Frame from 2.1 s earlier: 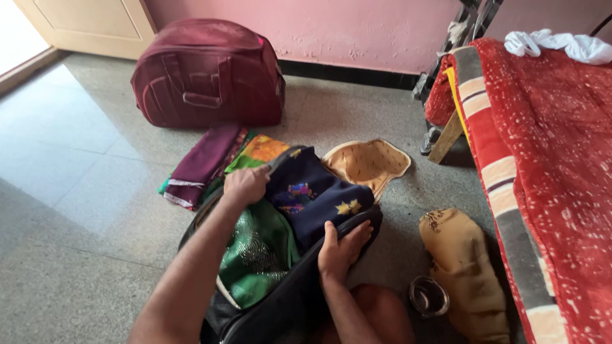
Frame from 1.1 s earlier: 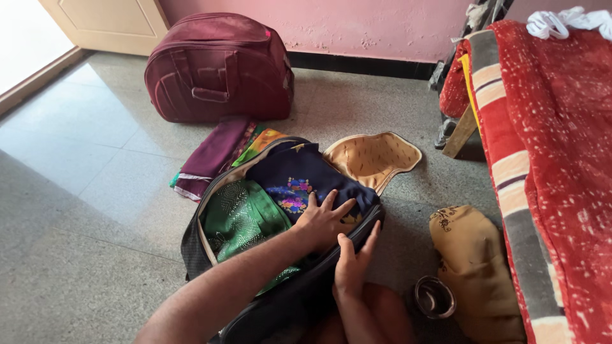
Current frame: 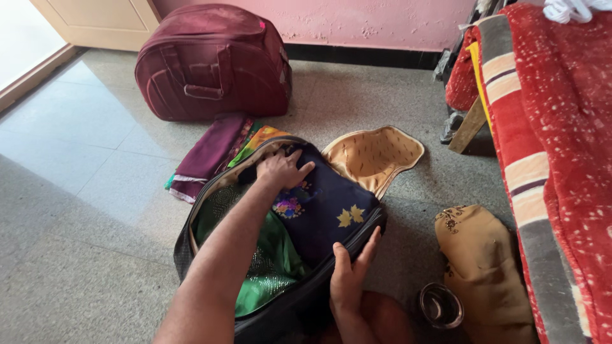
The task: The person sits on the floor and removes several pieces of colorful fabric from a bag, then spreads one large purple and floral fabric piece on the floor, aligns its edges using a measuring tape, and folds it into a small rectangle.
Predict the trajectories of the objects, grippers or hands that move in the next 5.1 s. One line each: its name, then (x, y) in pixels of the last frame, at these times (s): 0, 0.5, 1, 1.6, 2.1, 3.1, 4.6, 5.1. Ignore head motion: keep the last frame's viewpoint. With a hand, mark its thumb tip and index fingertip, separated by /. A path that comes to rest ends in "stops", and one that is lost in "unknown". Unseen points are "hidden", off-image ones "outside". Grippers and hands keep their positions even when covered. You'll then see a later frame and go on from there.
black duffel bag: (277, 244) (276, 236) (274, 238) (273, 241) (273, 247) (317, 237) (306, 203) (317, 219)
navy embroidered fabric: (316, 199) (310, 203) (309, 203) (294, 193) (295, 182) stops
purple and floral fabric: (208, 156) (208, 156) (208, 156) (208, 156) (208, 156) (208, 156) (189, 170) (155, 259)
turquoise floral fabric: (169, 182) (169, 182) (169, 182) (169, 182) (169, 182) (169, 182) (162, 193) (137, 293)
left hand: (313, 165)/(299, 148) (325, 173)/(310, 156) (327, 166)/(311, 153) (358, 226)/(369, 217) (254, 218)/(243, 184) (262, 270)/(216, 248) (172, 195)/(172, 195) (138, 308)/(137, 299)
right hand: (340, 242)/(378, 227) (337, 243)/(375, 226) (334, 244)/(375, 227) (337, 248)/(375, 231) (336, 247)/(379, 230) (394, 183)/(419, 165) (261, 238)/(275, 218) (271, 243)/(286, 226)

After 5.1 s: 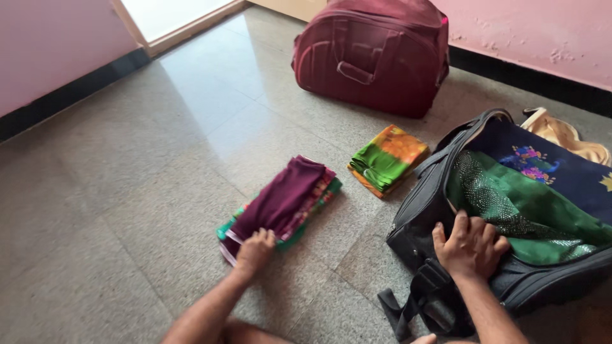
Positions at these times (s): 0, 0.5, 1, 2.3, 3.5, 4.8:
black duffel bag: (507, 220) (508, 225) (513, 223) (471, 229) stops
purple and floral fabric: (279, 205) (315, 208) (337, 242) (247, 231) (268, 247) (286, 265)
turquoise floral fabric: (292, 225) (297, 237) (363, 279) (301, 267) (362, 270) (360, 269)
left hand: (267, 241)/(268, 233) (340, 238)/(336, 238) (327, 283)/(327, 281) (247, 276)/(237, 269) (249, 276)/(245, 271) (319, 326)/(319, 324)
right hand: (439, 226)/(462, 216) (438, 231)/(461, 222) (441, 232)/(464, 224) (328, 302)/(326, 293) (369, 268)/(379, 260) (332, 281)/(344, 254)

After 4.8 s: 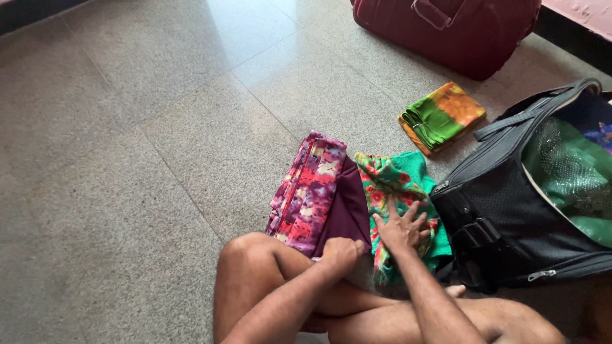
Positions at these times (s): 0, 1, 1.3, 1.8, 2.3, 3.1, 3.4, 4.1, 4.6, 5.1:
purple and floral fabric: (320, 199) (323, 193) (339, 207) (348, 210) (348, 210) (345, 211) (348, 207) (348, 209) (355, 213) (327, 200)
turquoise floral fabric: (402, 210) (397, 136) stops
left hand: (354, 253)/(354, 252) (374, 259)/(371, 259) (343, 214)/(328, 191) (329, 206)/(300, 192) (339, 207)/(338, 207) (363, 244)/(359, 246) (353, 235)/(353, 235) (352, 227)/(350, 231) (310, 191)/(314, 196) (217, 193)/(223, 189)
right hand: (373, 216)/(389, 194) (343, 187)/(346, 174) (388, 194)/(400, 178) (383, 227)/(401, 215) (383, 226)/(399, 213) (394, 215)/(395, 216) (389, 216)/(390, 224) (398, 208)/(389, 213) (385, 223)/(393, 221) (303, 178)/(305, 163)

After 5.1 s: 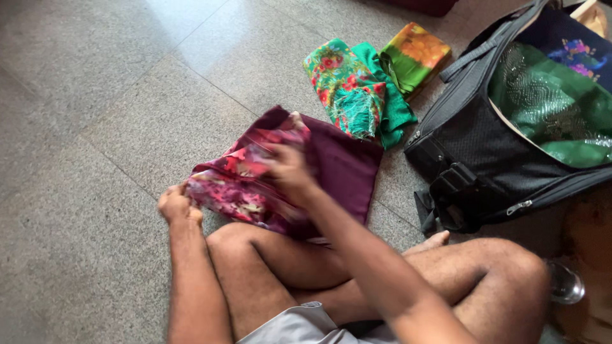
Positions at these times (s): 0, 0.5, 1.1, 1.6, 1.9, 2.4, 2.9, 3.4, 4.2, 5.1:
purple and floral fabric: (292, 174) (285, 177) (273, 177) (419, 235) (434, 309) outside (407, 334) outside (397, 221) (274, 165)
left hand: (177, 189)/(182, 182) (231, 167)/(207, 158) (337, 201)/(297, 178) (323, 184)/(189, 138) (286, 200)/(268, 190) (491, 325)/(469, 297) (208, 312)/(218, 287) unknown
right hand: (259, 158)/(259, 141) (358, 188)/(378, 178) (333, 171)/(332, 160) (314, 157)/(327, 157) (600, 114)/outside (559, 311)/outside outside outside (573, 64)/(582, 27) (373, 183)/(365, 178)

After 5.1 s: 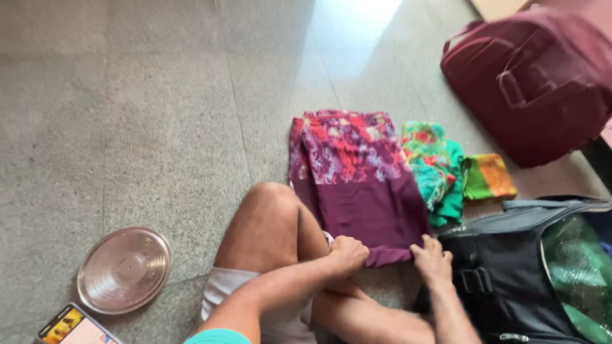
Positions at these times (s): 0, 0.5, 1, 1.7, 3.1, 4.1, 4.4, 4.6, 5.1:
purple and floral fabric: (359, 186) (363, 202) (364, 198) (362, 192) (364, 196) (365, 198) (368, 201) (368, 197) (367, 193)
left hand: (356, 260)/(355, 259) (370, 233)/(365, 224) (313, 169)/(307, 171) (317, 161)/(311, 162) (324, 163)/(316, 160) (319, 160)/(313, 156) (319, 166)/(315, 161) (335, 174)/(333, 168) (339, 164)/(340, 143)
right hand: (417, 258)/(412, 250) (396, 248)/(398, 238) (346, 228)/(346, 227) (344, 227)/(348, 222) (337, 227)/(345, 214) (333, 217)/(340, 215) (351, 216)/(349, 219) (339, 215)/(347, 210) (361, 189)/(386, 182)

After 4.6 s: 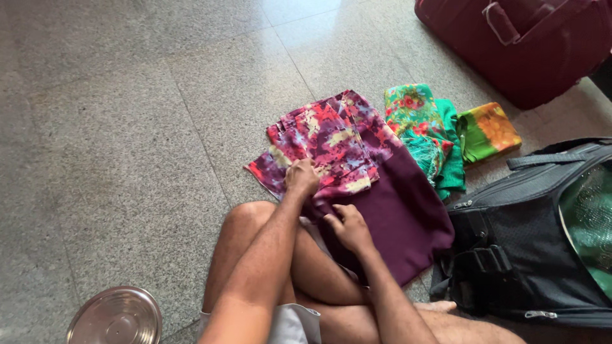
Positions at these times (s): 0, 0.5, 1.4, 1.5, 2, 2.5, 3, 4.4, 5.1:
purple and floral fabric: (356, 186) (354, 181) (286, 147) (291, 155) (303, 159) (347, 160) (343, 165) (305, 158) (312, 171)
turquoise floral fabric: (424, 137) (424, 137) (424, 137) (424, 137) (446, 120) (464, 118) stops
left hand: (315, 169)/(311, 161) (317, 155)/(313, 130) (233, 154)/(215, 130) (240, 160)/(220, 136) (255, 165)/(243, 145) (327, 161)/(316, 132) (295, 161)/(285, 135) (250, 170)/(244, 155) (233, 130)/(230, 127)
right hand: (329, 215)/(336, 206) (347, 178)/(373, 163) (351, 160)/(365, 141) (363, 167)/(375, 148) (425, 143)/(433, 136) (392, 128)/(399, 122) (325, 150)/(337, 146) (284, 155)/(292, 138) (369, 182)/(382, 165)

